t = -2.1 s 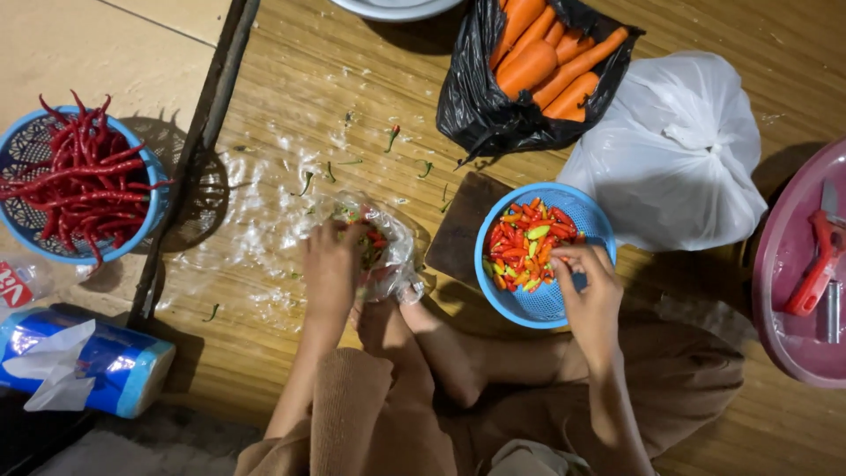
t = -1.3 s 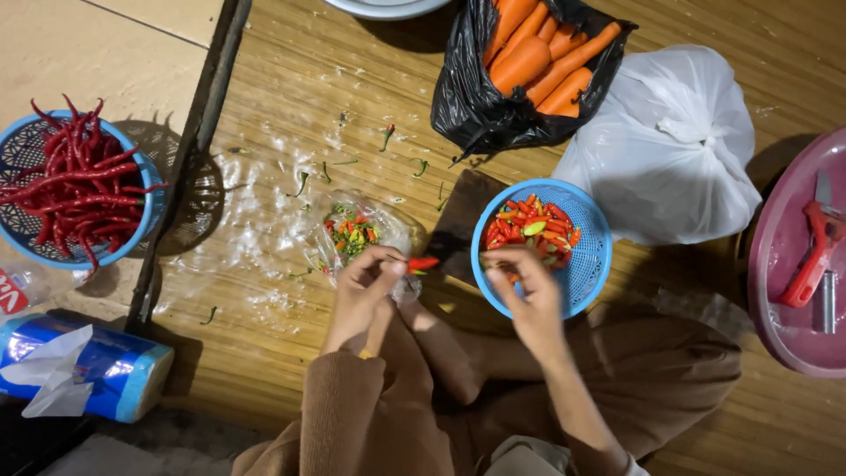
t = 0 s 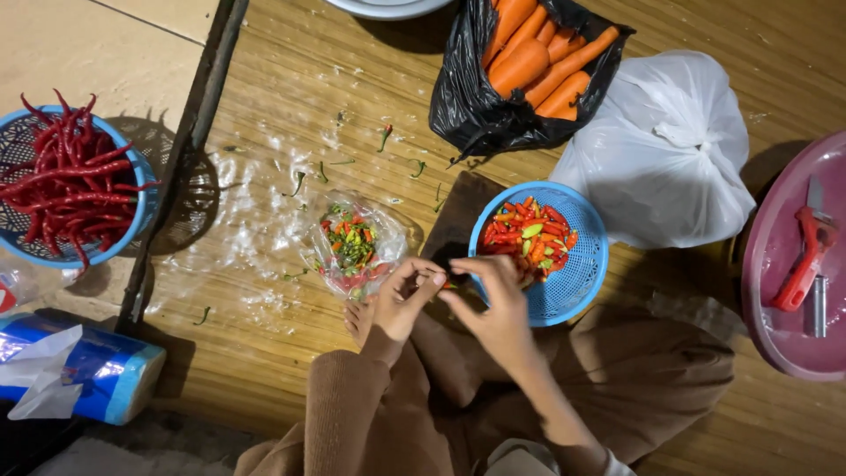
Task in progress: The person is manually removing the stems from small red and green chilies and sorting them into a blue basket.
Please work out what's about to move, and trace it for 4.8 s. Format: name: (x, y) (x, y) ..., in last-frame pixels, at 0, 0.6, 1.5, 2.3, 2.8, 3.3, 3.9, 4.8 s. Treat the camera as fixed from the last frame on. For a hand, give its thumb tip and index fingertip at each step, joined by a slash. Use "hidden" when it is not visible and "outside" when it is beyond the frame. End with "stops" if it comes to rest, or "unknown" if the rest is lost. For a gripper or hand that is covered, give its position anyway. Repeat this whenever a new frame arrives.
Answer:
small red chili: (448, 283) (466, 269) hidden hidden hidden hidden hidden hidden
left hand: (441, 278)/(441, 270) (350, 264)/(336, 235) (456, 320)/(462, 319) (361, 245)/(344, 237) (331, 238)/(328, 238) (373, 257)/(354, 242) (453, 290)/(454, 278) (336, 257)/(326, 241)
right hand: (441, 290)/(451, 262) (462, 273)/(458, 259) (475, 300)/(463, 298) (530, 258)/(525, 245) (527, 257)/(530, 242) (525, 256)/(525, 244) (455, 296)/(457, 281) (451, 274)/(452, 255)

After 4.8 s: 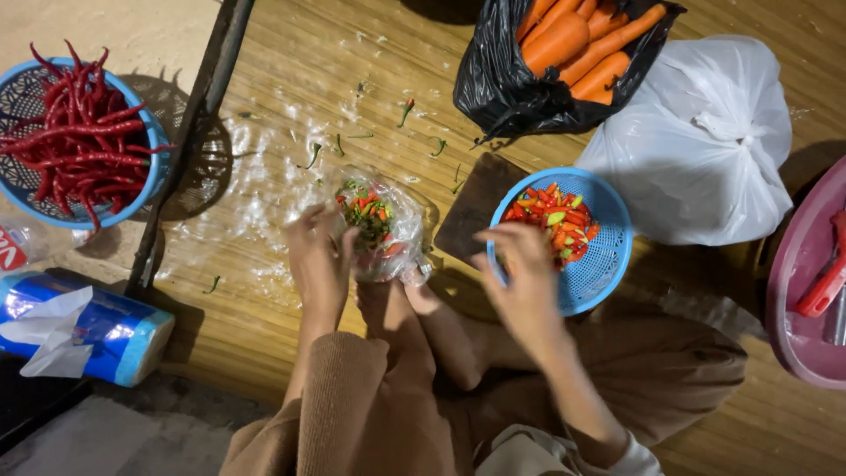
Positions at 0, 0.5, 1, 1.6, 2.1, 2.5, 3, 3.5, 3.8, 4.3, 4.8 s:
clear plastic bag of small chilies: (377, 225) (366, 222) (365, 224) (357, 225) (312, 227) stops
small orange-red chili: hidden hidden (363, 259) (363, 259) (373, 257) (382, 255) (388, 254) hidden hidden hidden hidden
small red chili: hidden hidden hidden hidden hidden hidden hidden hidden (334, 239) (362, 250) (376, 259)
left hand: (351, 229)/(342, 212) (366, 277)/(345, 263) (359, 276)/(338, 251) (339, 271)/(334, 265) (353, 270)/(342, 260) (357, 275)/(357, 267) (369, 284)/(377, 279) (324, 270)/(321, 259) (330, 261)/(331, 252) (360, 269)/(360, 261) (362, 270)/(370, 266)
right hand: (476, 256)/(479, 237) (388, 255)/(407, 265) (393, 277)/(393, 235) (375, 245)/(365, 233) (361, 251)/(356, 244) (373, 266)/(369, 257) (385, 236)/(379, 251) (345, 238)/(341, 229) (342, 247)/(344, 235) (352, 264)/(357, 253) (379, 251)/(371, 253)

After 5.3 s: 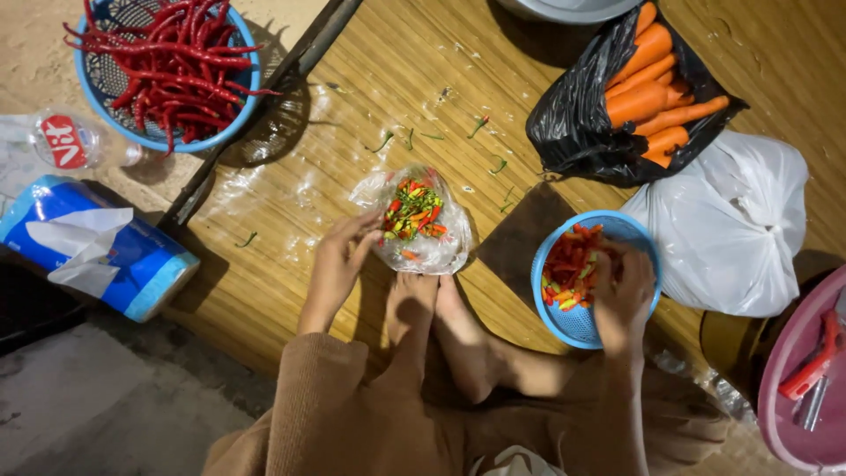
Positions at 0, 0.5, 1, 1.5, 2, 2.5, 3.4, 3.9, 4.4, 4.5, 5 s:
small yellow-green chili: hidden hidden (446, 256) (445, 254) (445, 253) (448, 252) (469, 258) (465, 271) (470, 266) (486, 258) hidden
left hand: (380, 236)/(380, 216) (375, 237)/(376, 232) (428, 259)/(427, 254) (436, 256)/(434, 252) (436, 250)/(435, 251) (436, 256)/(436, 251) (451, 266)/(451, 261) (456, 275)/(453, 273) (453, 270)/(456, 265) (437, 258)/(442, 255) (406, 239)/(398, 229)
right hand: (596, 251)/(602, 248) (554, 257)/(562, 234) (451, 266)/(455, 238) (438, 257)/(445, 264) (445, 254)/(450, 257) (455, 252)/(455, 245) (468, 263)/(467, 255) (472, 264)/(468, 268) (478, 259)/(469, 267) (498, 260)/(489, 255) (584, 256)/(588, 253)

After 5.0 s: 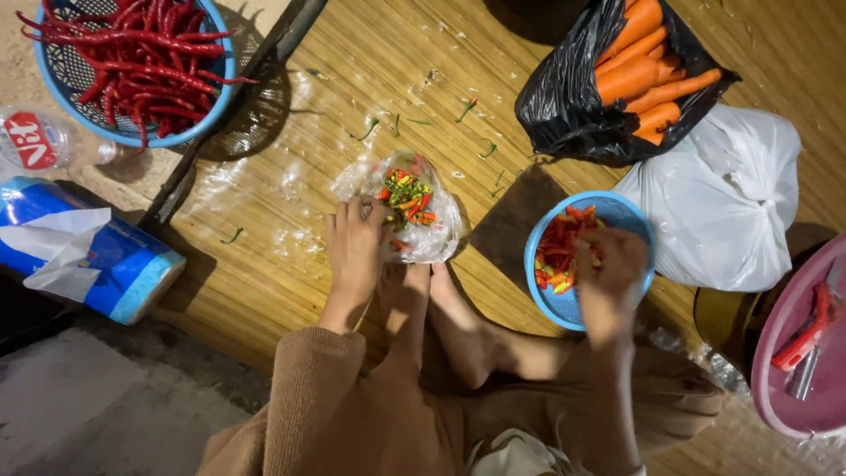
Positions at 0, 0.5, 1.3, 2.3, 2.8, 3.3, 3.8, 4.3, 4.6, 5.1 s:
small red chili: hidden hidden (420, 228) (447, 209) (456, 217) (459, 229) (473, 238) hidden hidden hidden
small orange chili: hidden hidden hidden hidden (426, 215) (439, 231) (455, 245) hidden hidden hidden
left hand: (394, 228)/(386, 219) (396, 235)/(392, 229) (410, 237)/(413, 232) (410, 193)/(409, 191) (413, 226)/(413, 217) (420, 233)/(419, 232) (438, 243)/(435, 245) (397, 221)/(397, 216) (369, 210)/(368, 208) (404, 211)/(398, 207)
right hand: (576, 240)/(579, 237) (420, 211)/(419, 199) (426, 218)/(423, 219) (459, 194)/(445, 198) (430, 221)/(433, 209) (434, 243)/(435, 222) (453, 255)/(449, 238) (550, 230)/(552, 220) (566, 245)/(576, 224) (559, 210)/(556, 202)

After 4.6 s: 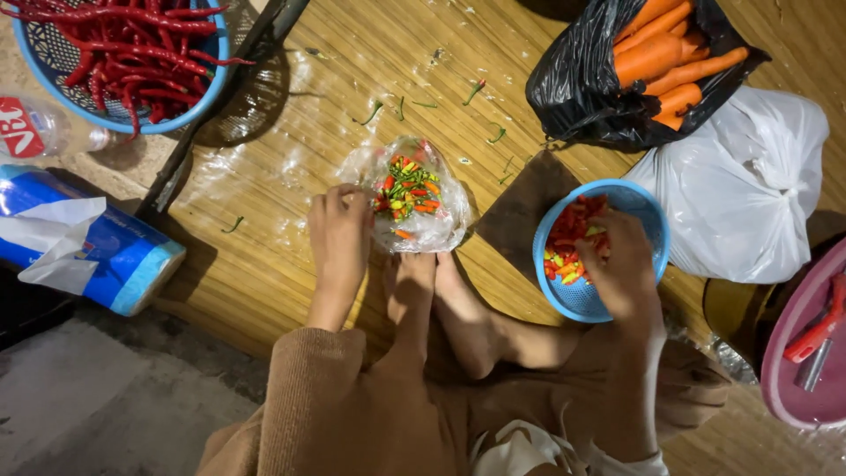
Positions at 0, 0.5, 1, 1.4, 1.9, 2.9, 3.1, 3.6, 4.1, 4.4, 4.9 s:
small yellow chili: hidden hidden (451, 242) (458, 244) (470, 259) (474, 239) (473, 240) (476, 238) (476, 238) (484, 242) (608, 222)
left hand: (371, 209)/(370, 206) (408, 210)/(402, 206) (432, 241)/(434, 235) (450, 252)/(452, 243) (456, 269)/(461, 266) (429, 190)/(424, 189) (443, 192)/(440, 192) (452, 239)/(452, 232) (455, 259)/(452, 251) (457, 269)/(462, 265) (399, 221)/(388, 195)
right hand: (579, 248)/(591, 226) (575, 215)/(573, 207) (453, 250)/(453, 240) (463, 247)/(465, 238) (478, 254)/(470, 251) (488, 237)/(479, 234) (486, 238)/(478, 238) (481, 238)/(473, 229) (470, 247)/(474, 231) (482, 249)/(487, 235) (590, 226)/(606, 217)

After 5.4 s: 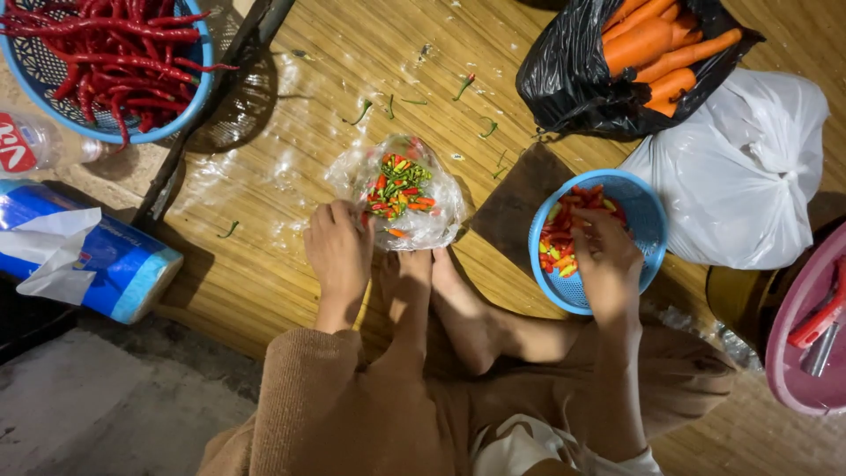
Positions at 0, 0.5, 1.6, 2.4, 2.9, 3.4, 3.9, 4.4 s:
small red chili: (365, 219) (393, 215) (481, 253) hidden hidden hidden hidden hidden
left hand: (375, 221)/(355, 213) (381, 227)/(377, 225) (426, 261)/(429, 252) (377, 201)/(366, 196) (456, 270)/(457, 260) (469, 282)/(473, 276) (371, 229)/(369, 218) (381, 236)/(378, 227)
right hand: (577, 230)/(574, 211) (516, 230)/(516, 214) (475, 262)/(472, 245) (546, 234)/(556, 208) (471, 271)/(474, 253) (486, 282)/(482, 269) (579, 230)/(586, 216) (561, 230)/(563, 218)

